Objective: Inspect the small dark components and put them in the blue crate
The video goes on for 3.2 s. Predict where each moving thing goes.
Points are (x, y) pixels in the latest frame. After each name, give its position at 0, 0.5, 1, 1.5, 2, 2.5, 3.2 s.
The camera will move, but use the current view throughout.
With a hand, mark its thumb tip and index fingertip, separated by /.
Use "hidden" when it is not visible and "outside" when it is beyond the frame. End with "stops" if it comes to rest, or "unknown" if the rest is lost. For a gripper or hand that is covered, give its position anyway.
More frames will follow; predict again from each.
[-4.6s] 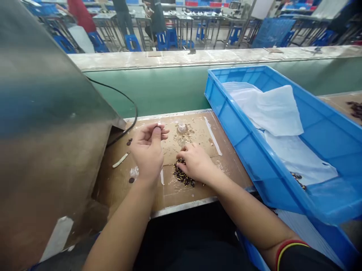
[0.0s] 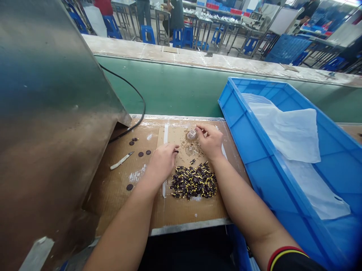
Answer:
small dark round disc: (176, 152) (176, 143) (178, 142) (180, 142) (180, 141) (182, 143) (177, 141)
small black and yellow component: (196, 129) (200, 131) (190, 145) (187, 146) (190, 145) (191, 144) (185, 144)
left hand: (175, 152)/(179, 151) (178, 145)/(178, 141) (179, 144)/(176, 136) (182, 146)/(181, 142) (183, 145)/(180, 143) (185, 146)/(180, 141) (178, 143)/(174, 141)
right hand: (198, 128)/(195, 127) (202, 131)/(200, 129) (191, 141)/(190, 141) (189, 145)/(188, 143) (192, 143)/(191, 143) (194, 143)/(192, 142) (188, 148)/(186, 142)

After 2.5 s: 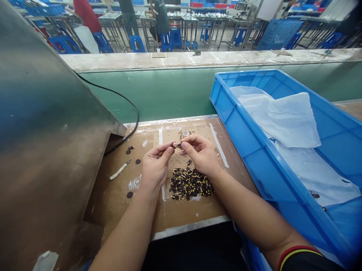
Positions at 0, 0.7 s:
left hand: (175, 149)/(171, 144) (167, 147)/(165, 145)

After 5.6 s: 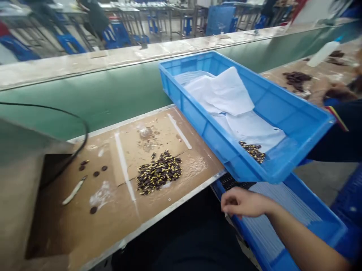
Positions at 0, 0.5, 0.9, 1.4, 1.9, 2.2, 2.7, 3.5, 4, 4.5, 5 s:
small dark round disc: hidden hidden hidden (116, 143) (116, 149) (115, 147) (115, 146) (115, 148) (107, 147) (108, 148) (113, 146)
small black and yellow component: hidden hidden (132, 128) (141, 125) (140, 126) (141, 125) (142, 124) (117, 150) (112, 145) (111, 146) (115, 145)
right hand: (225, 209)/(225, 211) (140, 166)/(139, 167) (136, 132)/(132, 130) (142, 125)/(141, 124) (140, 125)/(138, 124) (142, 124)/(141, 124) (141, 124)/(143, 124) (116, 147)/(122, 145) (113, 146)/(116, 142) (111, 147)/(116, 144) (116, 148)/(114, 145)

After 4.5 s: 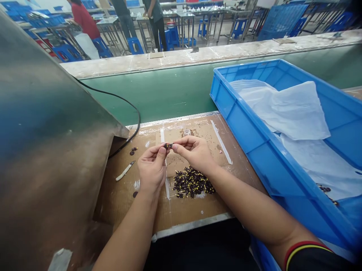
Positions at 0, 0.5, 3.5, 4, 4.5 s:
right hand: (171, 148)/(173, 144) (173, 149)/(171, 145) (282, 259)/(279, 262) (194, 161)/(189, 162) (190, 127)/(189, 125)

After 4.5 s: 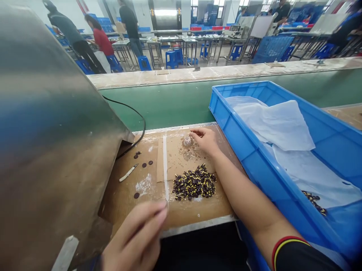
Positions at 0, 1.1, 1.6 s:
small black and yellow component: (191, 133) (190, 136) (179, 149)
left hand: (166, 207)/(174, 198) (171, 151)/(170, 149) (174, 153)/(172, 150)
right hand: (191, 134)/(189, 133) (191, 136)/(191, 136) (180, 146)/(182, 146)

